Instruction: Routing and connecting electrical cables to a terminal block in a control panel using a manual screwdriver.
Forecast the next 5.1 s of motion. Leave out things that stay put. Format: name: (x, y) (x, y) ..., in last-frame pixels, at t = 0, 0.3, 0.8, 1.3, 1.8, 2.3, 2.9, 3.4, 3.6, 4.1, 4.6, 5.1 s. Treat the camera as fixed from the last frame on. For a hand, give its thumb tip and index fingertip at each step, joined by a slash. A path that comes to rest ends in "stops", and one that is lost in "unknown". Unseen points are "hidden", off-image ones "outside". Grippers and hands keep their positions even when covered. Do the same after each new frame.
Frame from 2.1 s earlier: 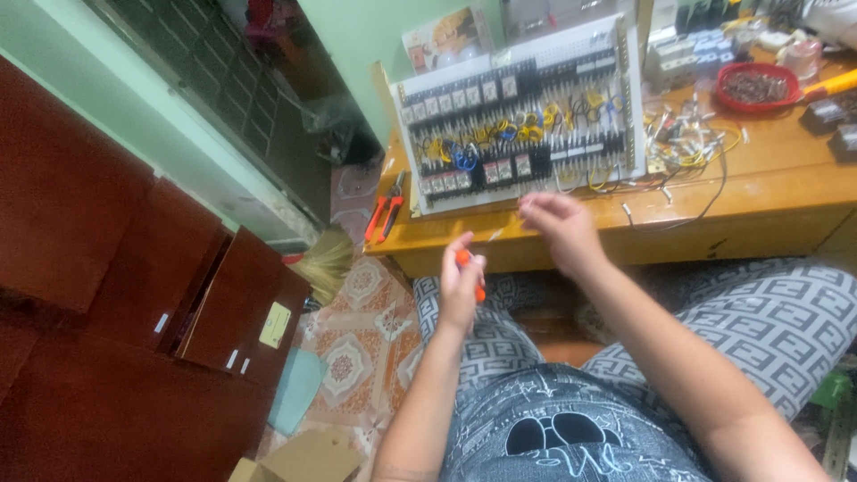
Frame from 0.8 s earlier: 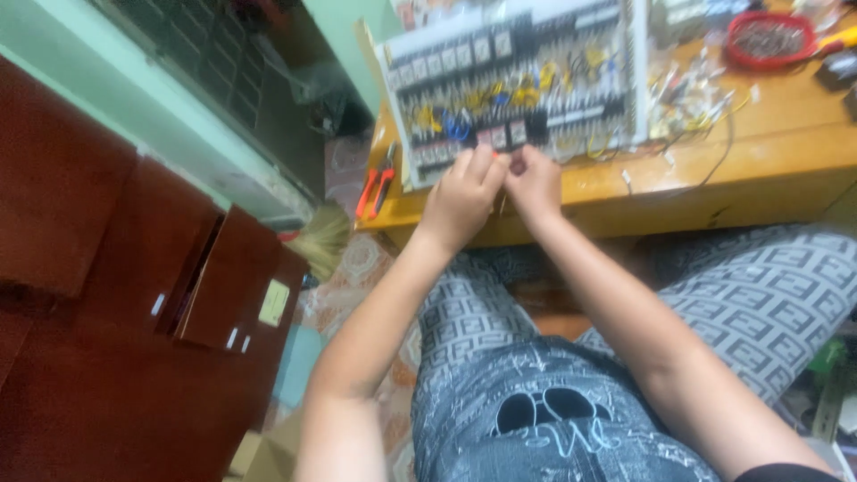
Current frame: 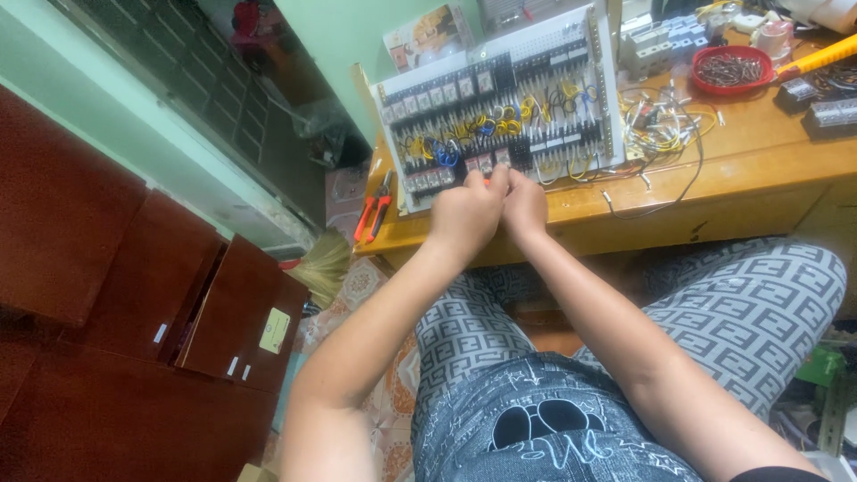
orange and blue screwdriver: hidden hidden (486, 183) (481, 179) hidden hidden (442, 232) hidden hidden hidden (496, 432) (470, 424)
left hand: (504, 191)/(500, 173) (502, 191)/(498, 160) (515, 196)/(515, 154) (495, 194)/(503, 171) (496, 184)/(485, 160) (498, 198)/(491, 177) (417, 221)/(423, 220) outside/(524, 481) outside outside outside outside
right hand: (506, 187)/(493, 181) (500, 184)/(494, 186) (502, 195)/(492, 196) (481, 197)/(489, 191) (485, 187)/(488, 193) (489, 197)/(490, 194) stops

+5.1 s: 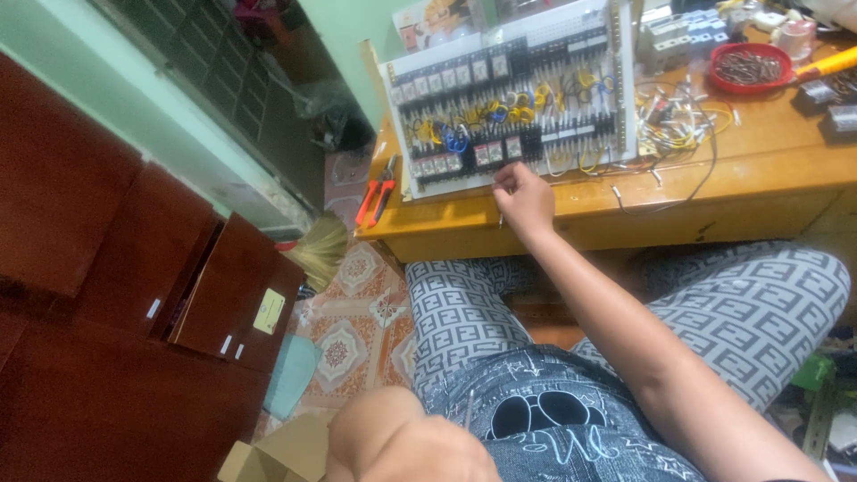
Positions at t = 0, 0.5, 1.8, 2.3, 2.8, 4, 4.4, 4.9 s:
orange and blue screwdriver: (469, 412) (372, 409) (469, 177) (488, 177) hidden hidden hidden (490, 179)
left hand: outside (340, 417)/(371, 398) (471, 185)/(462, 167) (496, 186)/(492, 173) (511, 174)/(505, 153) (504, 187)/(513, 165) (501, 185)/(498, 162) (486, 192)/(487, 177)
right hand: (498, 190)/(496, 185) (505, 190)/(510, 187) (498, 184)/(505, 184) (494, 185)/(502, 183) (502, 174)/(500, 173) (502, 168)/(498, 175) (497, 179)/(499, 183) (491, 185)/(498, 185)

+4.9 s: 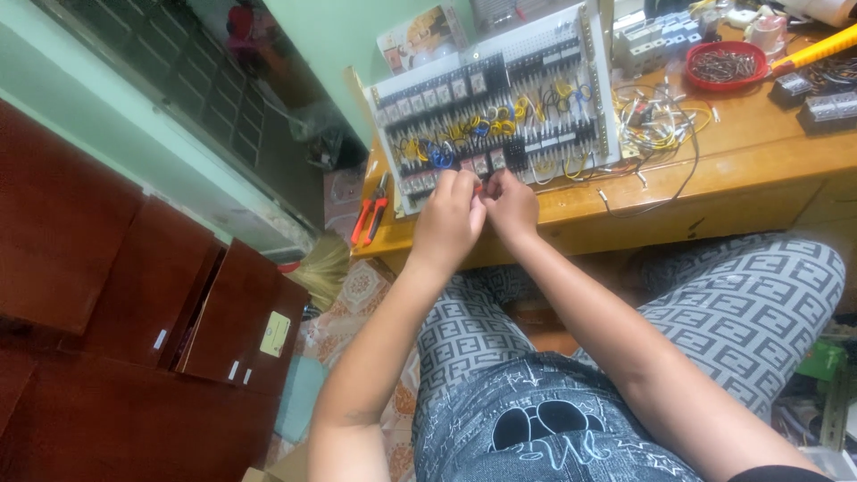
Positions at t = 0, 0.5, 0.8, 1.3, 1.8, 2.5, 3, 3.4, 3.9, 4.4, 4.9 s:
orange and blue screwdriver: (478, 190) (476, 195) (475, 195) (480, 192) (485, 189) hidden hidden hidden hidden (505, 254) (500, 264)
short dark wire with white ends: hidden hidden hidden hidden hidden hidden hidden (669, 104) (584, 185) (529, 214) (517, 236)
left hand: (475, 202)/(475, 188) (473, 201)/(475, 189) (471, 202)/(473, 191) (498, 194)/(491, 185) (493, 192)/(486, 162) (498, 187)/(494, 150) (489, 193)/(486, 172) (493, 188)/(497, 170) (504, 186)/(496, 167) (533, 238)/(527, 218) (518, 247)/(516, 243)
right hand: (483, 194)/(489, 194) (480, 195)/(492, 187) (482, 197)/(493, 188) (491, 190)/(497, 188) (503, 196)/(511, 188) (625, 176)/(636, 176) (644, 132)/(655, 151) (655, 106)/(665, 130) (581, 153)/(600, 156) (522, 223)/(527, 201) (514, 223)/(526, 210)

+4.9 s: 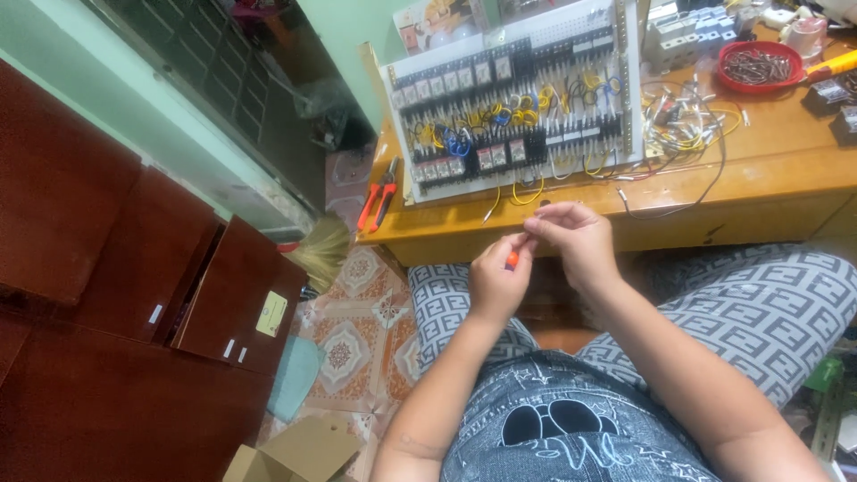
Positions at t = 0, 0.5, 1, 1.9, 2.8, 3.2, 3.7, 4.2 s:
orange and blue screwdriver: (512, 260) (500, 258) (511, 276) (490, 240) (478, 253) (490, 277) stops
short dark wire with white ends: (530, 232) (524, 229) (528, 232) (509, 205) (519, 209) (513, 219) stops
left hand: (531, 243)/(529, 239) (520, 248)/(520, 241) (526, 253)/(525, 251) (505, 229)/(507, 223) (484, 254)/(475, 223) (476, 258)/(467, 230) stops
right hand: (529, 218)/(542, 206) (524, 219)/(536, 206) (520, 218)/(530, 203) (498, 187)/(502, 170) (511, 193)/(515, 175) (513, 192)/(520, 188) stops

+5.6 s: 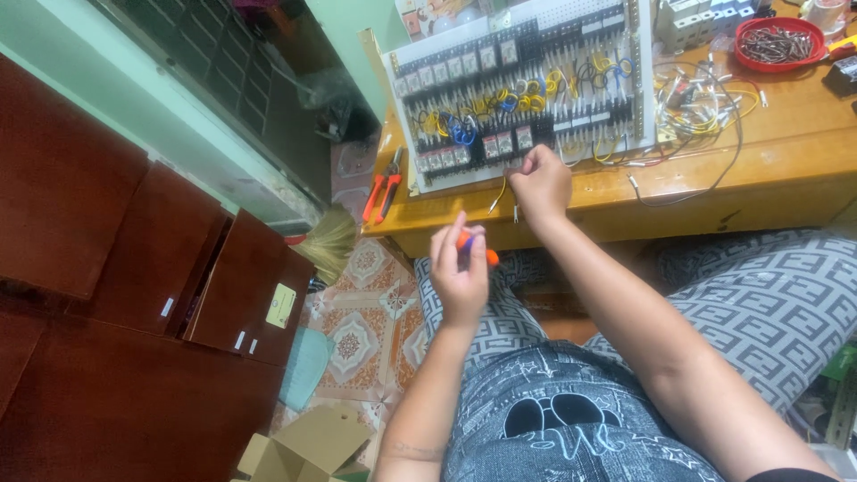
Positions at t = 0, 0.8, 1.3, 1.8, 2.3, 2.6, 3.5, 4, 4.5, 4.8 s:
orange and blue screwdriver: (483, 252) (475, 166) (494, 168) (487, 164) (490, 172) (492, 160) hidden hidden (498, 162) (499, 160)
left hand: (477, 238)/(464, 214) (474, 173)/(460, 150) (493, 177)/(499, 156) (488, 174)/(491, 151) (488, 178)/(496, 157) (494, 181)/(514, 158) (509, 167)/(502, 136) (503, 160)/(493, 130) (503, 166)/(497, 126) (505, 163)/(496, 133)
right hand: (517, 173)/(526, 175) (513, 172)/(509, 164) (510, 174)/(507, 166) (510, 174)/(510, 166) (510, 172)/(510, 166) stops

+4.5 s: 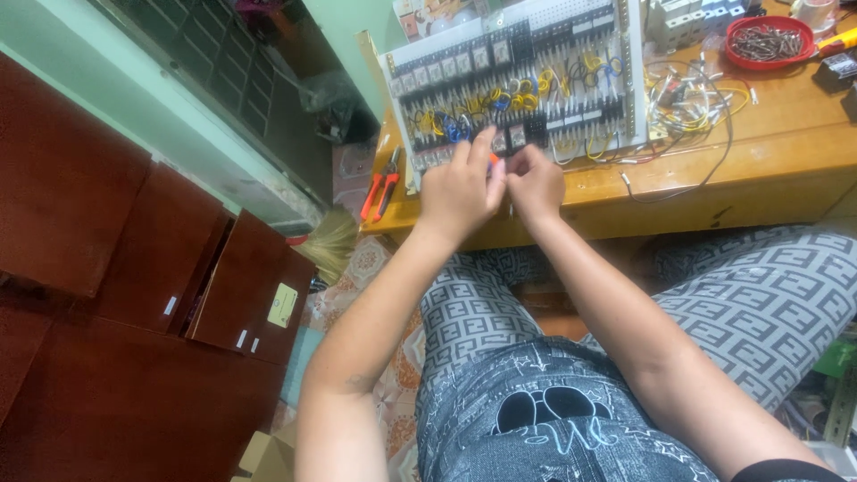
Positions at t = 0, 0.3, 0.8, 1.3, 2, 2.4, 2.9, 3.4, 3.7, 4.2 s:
left hand: (499, 166)/(493, 127) (501, 163)/(492, 134) (498, 167)/(501, 124) (503, 171)/(504, 132) (493, 171)/(489, 123) (491, 168)/(489, 121) (490, 168)/(490, 123) (494, 162)/(498, 123) (498, 181)/(514, 125) (517, 172)/(500, 138)

